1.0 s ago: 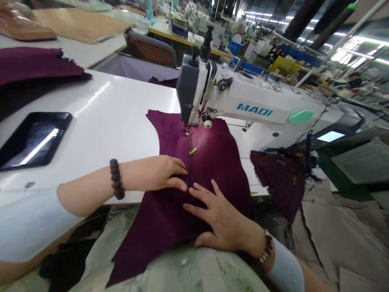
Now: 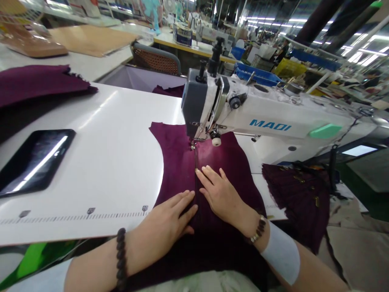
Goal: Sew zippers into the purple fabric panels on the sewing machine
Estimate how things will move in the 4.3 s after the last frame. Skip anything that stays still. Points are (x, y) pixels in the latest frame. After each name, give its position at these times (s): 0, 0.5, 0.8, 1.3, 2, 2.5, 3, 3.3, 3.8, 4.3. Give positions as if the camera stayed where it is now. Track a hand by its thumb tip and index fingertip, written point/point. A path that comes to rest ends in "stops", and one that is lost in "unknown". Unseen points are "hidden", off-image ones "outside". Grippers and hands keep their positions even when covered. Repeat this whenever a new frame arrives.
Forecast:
purple fabric panel with zipper: (199, 199) (198, 194) (197, 189) (195, 181) (194, 175) (196, 174) (196, 167) (195, 159) (197, 156) (196, 153)
left hand: (192, 227)/(197, 207) (190, 219)/(194, 199) (191, 209)/(195, 190) (190, 190)/(194, 175) (189, 187)/(193, 171) (190, 191)/(193, 173) (189, 188)/(194, 173) (189, 175)/(194, 162) (192, 178)/(196, 161) (192, 171)/(196, 156)
right hand: (202, 187)/(195, 172) (199, 181)/(195, 167) (197, 173)/(195, 159) (196, 161)/(195, 150) (195, 155)/(194, 150) (201, 179)/(197, 163) (203, 174)/(197, 162) (202, 163)/(197, 154) (198, 161)/(196, 150) (198, 156)/(196, 148)

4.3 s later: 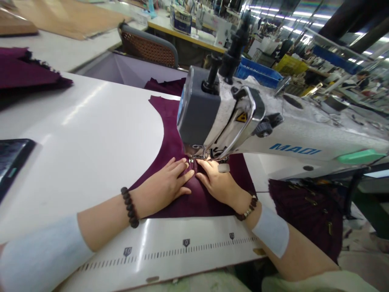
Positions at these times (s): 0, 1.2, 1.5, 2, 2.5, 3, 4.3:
purple fabric panel with zipper: (196, 168) (197, 164) (205, 186) (206, 196) (201, 197) (202, 197) (201, 192)
left hand: (190, 191)/(195, 172) (189, 179)/(194, 167) (166, 154)/(172, 155) (195, 193)/(189, 168) (194, 195)/(190, 164) (194, 195)/(189, 166) (195, 188)/(191, 163)
right hand: (197, 173)/(195, 162) (203, 166)/(203, 165) (194, 238)/(192, 207) (197, 180)/(195, 163) (197, 180)/(194, 164) (197, 180)/(194, 165) (195, 175)/(194, 161)

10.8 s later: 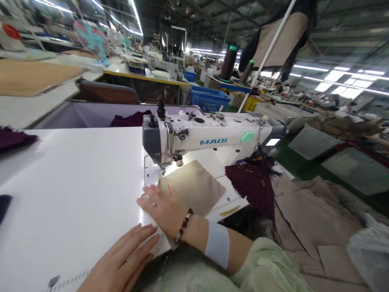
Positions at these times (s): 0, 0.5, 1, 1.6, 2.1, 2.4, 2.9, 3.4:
beige fabric piece: (188, 193) (175, 206) (169, 205) (171, 206) (198, 202) (196, 200) (190, 201) (186, 197)
left hand: (147, 259)/(159, 236) (162, 249)/(161, 222) (139, 239)/(145, 234) (133, 231)/(131, 238) (162, 190)/(172, 185) (166, 188)/(172, 184) (165, 187)/(162, 178) (168, 196)/(165, 196)
right hand: (151, 207)/(145, 201) (196, 239)/(193, 206) (198, 219)/(196, 227) (196, 212)/(200, 218) (187, 215)/(183, 207) (176, 202)/(170, 188) (167, 193)/(163, 182) (169, 188)/(166, 176)

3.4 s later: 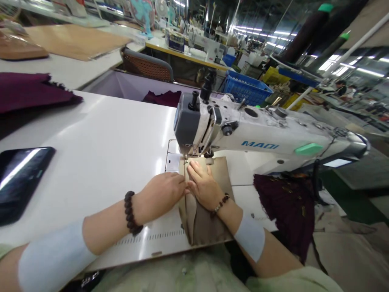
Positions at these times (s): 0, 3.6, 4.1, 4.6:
purple zipper strip with brass pull: hidden (288, 205) (290, 207) (313, 191)
right hand: (189, 182)/(187, 168) (304, 219)/(289, 206) (310, 218)/(294, 206) (309, 192)/(294, 196)

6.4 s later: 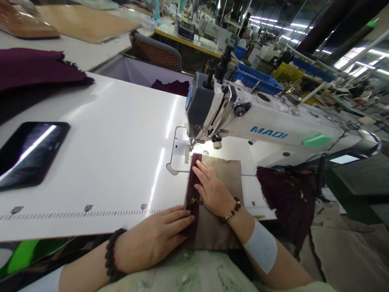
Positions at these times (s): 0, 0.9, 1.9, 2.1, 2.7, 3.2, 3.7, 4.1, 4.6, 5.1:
beige fabric piece: (217, 203) (215, 202) (216, 187) (215, 188) (216, 185) (215, 186) (215, 186) (215, 188) (218, 188) (215, 161)
purple zipper strip with brass pull: (194, 199) (193, 200) (194, 188) (195, 188) (195, 185) (195, 186) (195, 185) (195, 187) (195, 191) (193, 173)
left hand: (185, 235)/(191, 237) (188, 177)/(189, 177) (189, 167)/(194, 154) (189, 167)/(193, 154) (196, 227)/(203, 223) (196, 223)/(200, 222) (194, 227)/(198, 223) (193, 230)/(197, 226) (138, 187)/(145, 182) outside
right hand: (197, 184)/(192, 169) (195, 184)/(193, 167) (193, 175)/(191, 156) (194, 174)/(191, 157) (195, 173)/(191, 157) (195, 172)/(191, 157) (194, 170)/(191, 158) (194, 168)/(191, 157) (194, 169)/(189, 160) (194, 170)/(189, 160)

